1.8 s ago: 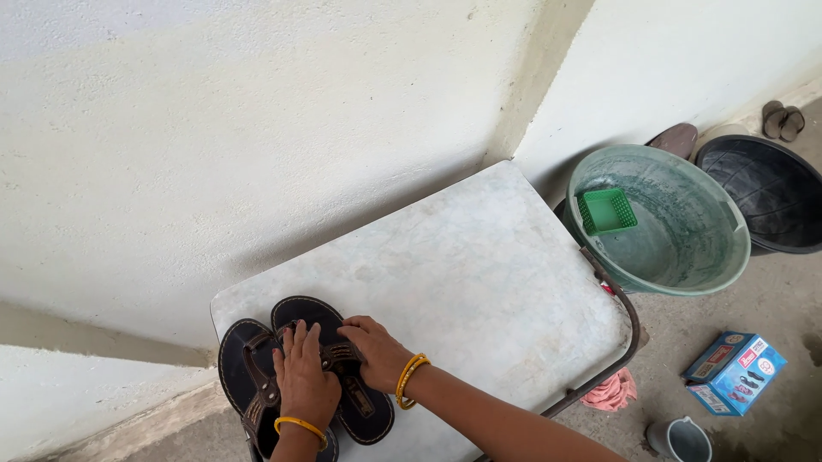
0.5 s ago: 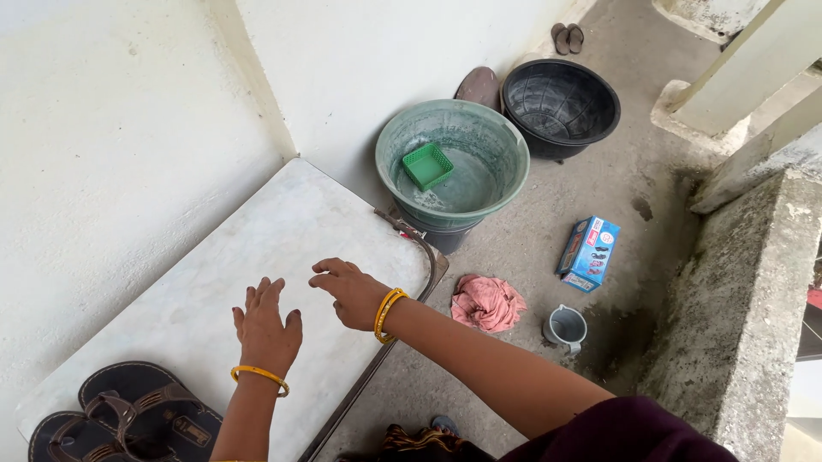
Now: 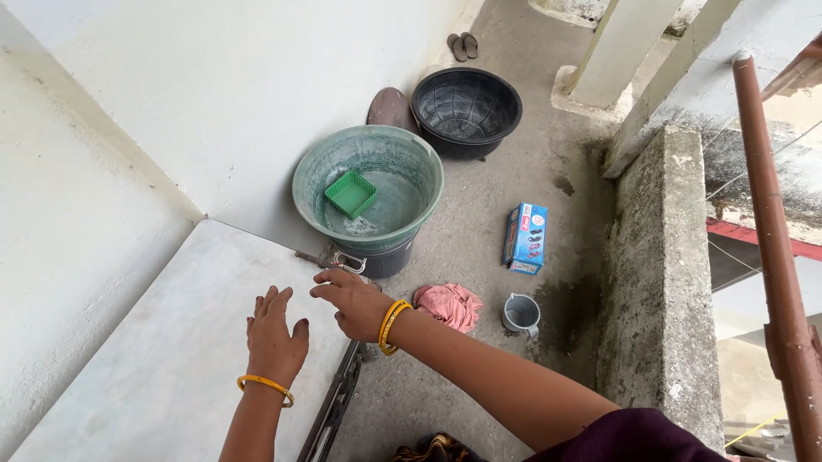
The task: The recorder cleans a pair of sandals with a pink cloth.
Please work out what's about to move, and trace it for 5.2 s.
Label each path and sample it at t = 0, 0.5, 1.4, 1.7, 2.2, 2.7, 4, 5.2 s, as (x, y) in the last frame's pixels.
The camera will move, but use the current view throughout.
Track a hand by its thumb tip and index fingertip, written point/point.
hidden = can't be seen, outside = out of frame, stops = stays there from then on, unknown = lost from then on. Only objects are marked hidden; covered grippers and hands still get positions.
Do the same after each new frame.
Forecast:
left hand: (300, 323)/(287, 291) (346, 291)/(344, 259) (423, 264)/(424, 235) (472, 256)/(473, 231) (482, 249)/(482, 225) (468, 219)/(471, 197) (465, 210)/(463, 192) (423, 292)/(427, 289)
right hand: (345, 315)/(313, 293) (387, 294)/(365, 262) (461, 279)/(442, 246) (514, 266)/(497, 236) (520, 256)/(500, 231) (496, 225)/(480, 201) (482, 214)/(467, 196) (442, 296)/(433, 288)

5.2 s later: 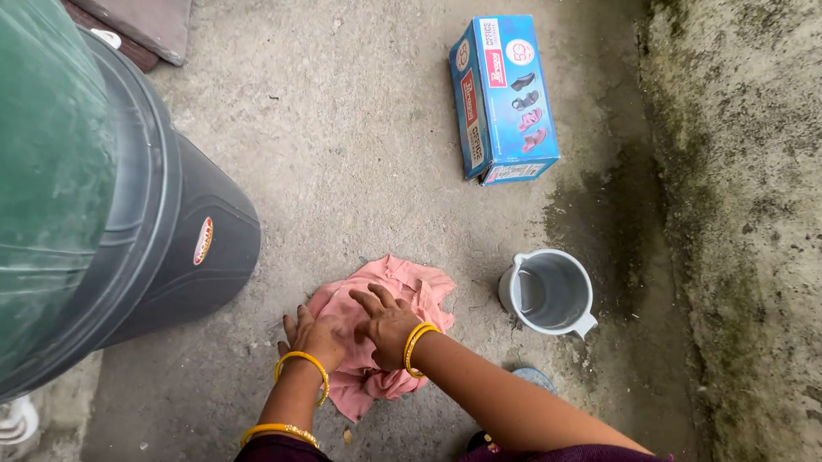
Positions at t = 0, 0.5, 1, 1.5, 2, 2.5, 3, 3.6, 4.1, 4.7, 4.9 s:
pink cloth: (379, 334) (373, 338) (380, 352) hidden hidden hidden hidden hidden hidden outside outside
left hand: (339, 349)/(347, 332) (354, 361)/(328, 297) (316, 415)/(292, 306) unknown
right hand: (384, 353)/(356, 336) (361, 354)/(352, 346) outside/(341, 364) unknown

